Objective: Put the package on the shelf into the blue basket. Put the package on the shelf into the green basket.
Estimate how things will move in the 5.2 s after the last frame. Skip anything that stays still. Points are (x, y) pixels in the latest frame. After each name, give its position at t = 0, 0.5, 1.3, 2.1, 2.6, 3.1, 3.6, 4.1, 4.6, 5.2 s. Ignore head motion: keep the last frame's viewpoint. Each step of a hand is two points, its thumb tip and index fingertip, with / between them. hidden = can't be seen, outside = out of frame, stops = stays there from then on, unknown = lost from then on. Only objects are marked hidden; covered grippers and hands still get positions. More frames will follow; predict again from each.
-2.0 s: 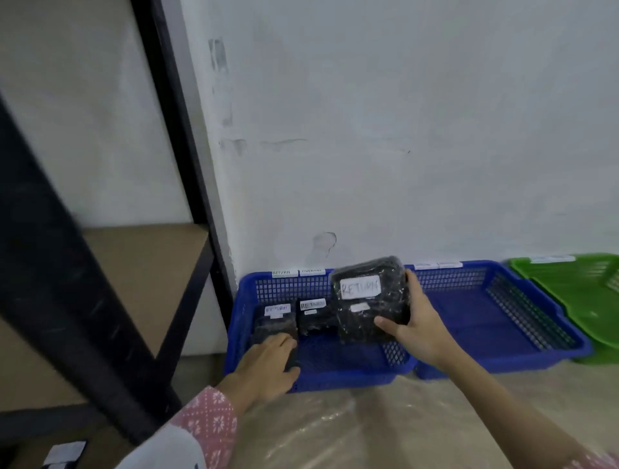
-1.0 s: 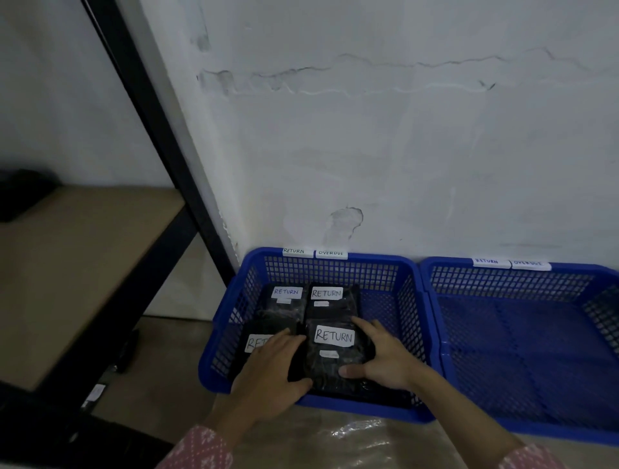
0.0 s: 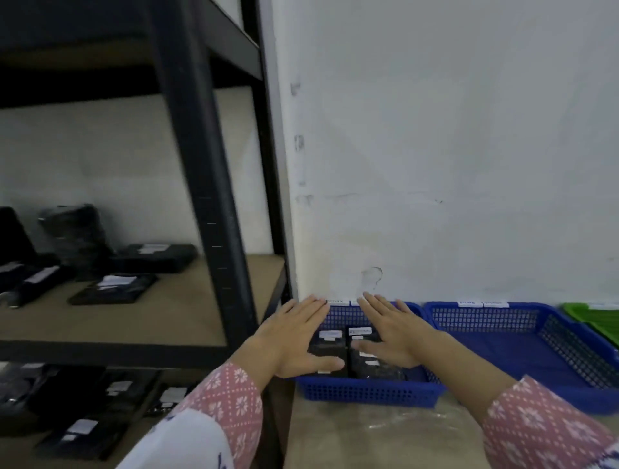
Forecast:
left hand: (344, 361)/(331, 298) (31, 416)/(61, 240) outside outside outside outside outside outside outside outside
right hand: (351, 339)/(357, 293) (142, 330)/(179, 225) outside outside outside outside outside outside outside outside

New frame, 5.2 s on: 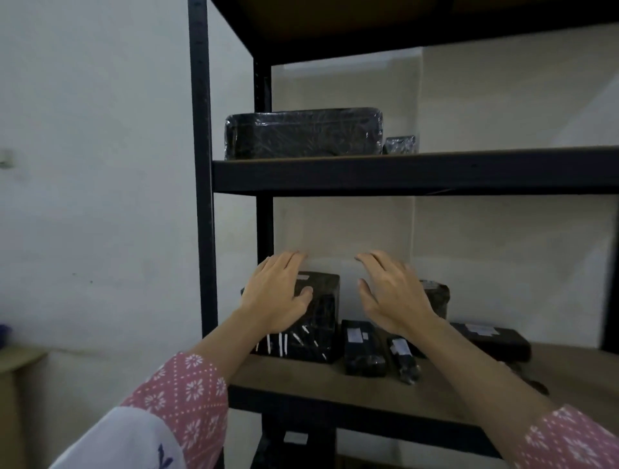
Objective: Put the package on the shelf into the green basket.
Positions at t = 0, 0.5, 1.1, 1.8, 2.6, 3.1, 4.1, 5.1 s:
large black wrapped box: (302, 319) (302, 319) (297, 291) (294, 291) (283, 320) (273, 314) (283, 314) (283, 314)
rectangular black wrapped package: (362, 348) (362, 348) (362, 348) (362, 348) (362, 348) (362, 348) (328, 360) (348, 361)
left hand: (314, 282)/(309, 245) (276, 270)/(269, 255) (287, 268)/(264, 257) (284, 281)/(262, 261) (300, 302)/(292, 280) (294, 298)/(299, 277) (336, 383)/(315, 346) (310, 385)/(299, 369)
right hand: (359, 281)/(358, 262) (322, 274)/(330, 261) (315, 271)/(325, 257) (315, 281)/(328, 257) (294, 303)/(295, 284) (293, 295)/(295, 275) (344, 355)/(335, 348) (352, 364)/(379, 330)

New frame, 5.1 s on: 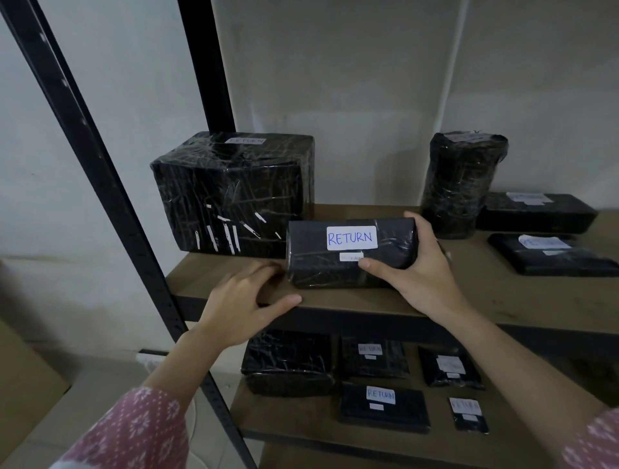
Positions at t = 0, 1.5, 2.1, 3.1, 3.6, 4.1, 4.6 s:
rectangular black wrapped package: (352, 253) outside outside outside outside outside outside
left hand: (299, 294)/(284, 268) outside outside outside outside outside outside

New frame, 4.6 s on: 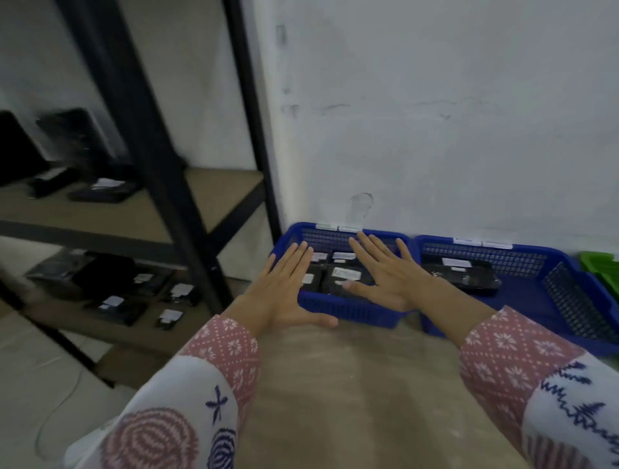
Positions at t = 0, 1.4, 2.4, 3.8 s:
slim black wrapped package: (52, 181) (52, 181) (38, 193) (48, 228)
left hand: (338, 323)/(310, 245) outside outside outside/(7, 213)
right hand: (343, 280)/(350, 235) (4, 203)/(9, 175) (27, 199)/(22, 178) (6, 248)/(25, 241)

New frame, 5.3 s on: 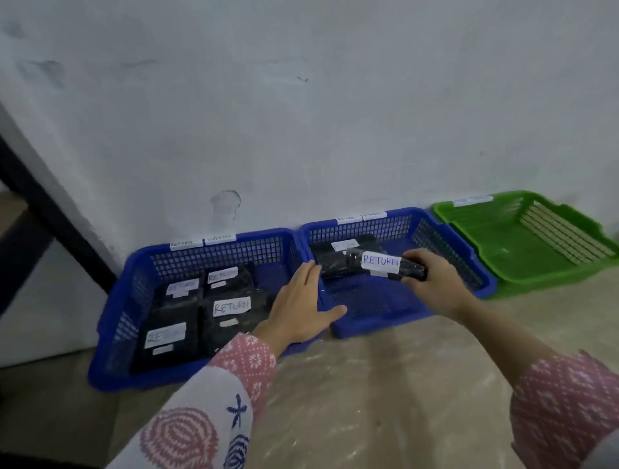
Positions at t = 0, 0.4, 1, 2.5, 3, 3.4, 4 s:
slim black wrapped package: (385, 265) (364, 271) (378, 290) hidden hidden hidden hidden
left hand: (347, 305)/(321, 258) (366, 292)/(320, 249) (372, 297)/(325, 255) outside unknown
right hand: (406, 279)/(401, 261) (376, 283)/(365, 264) (388, 306)/(369, 289) outside/(163, 338) unknown

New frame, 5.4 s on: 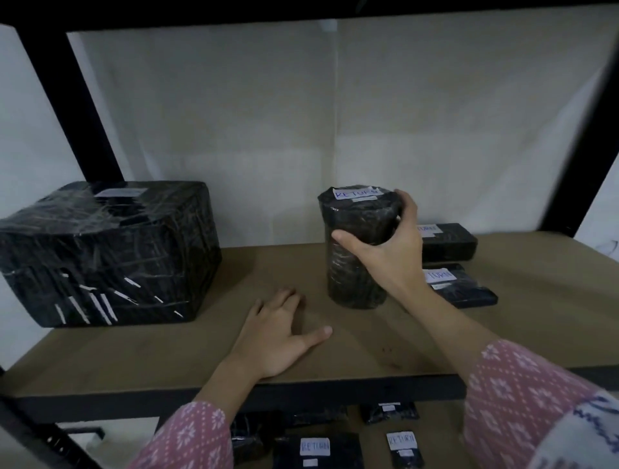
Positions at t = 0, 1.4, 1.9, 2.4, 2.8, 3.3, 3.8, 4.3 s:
cylindrical black wrapped package: (359, 247) outside outside outside outside outside stops
left hand: (330, 324)/(305, 286) outside outside outside outside outside outside outside
right hand: (331, 233)/(391, 186) outside outside outside outside outside outside outside

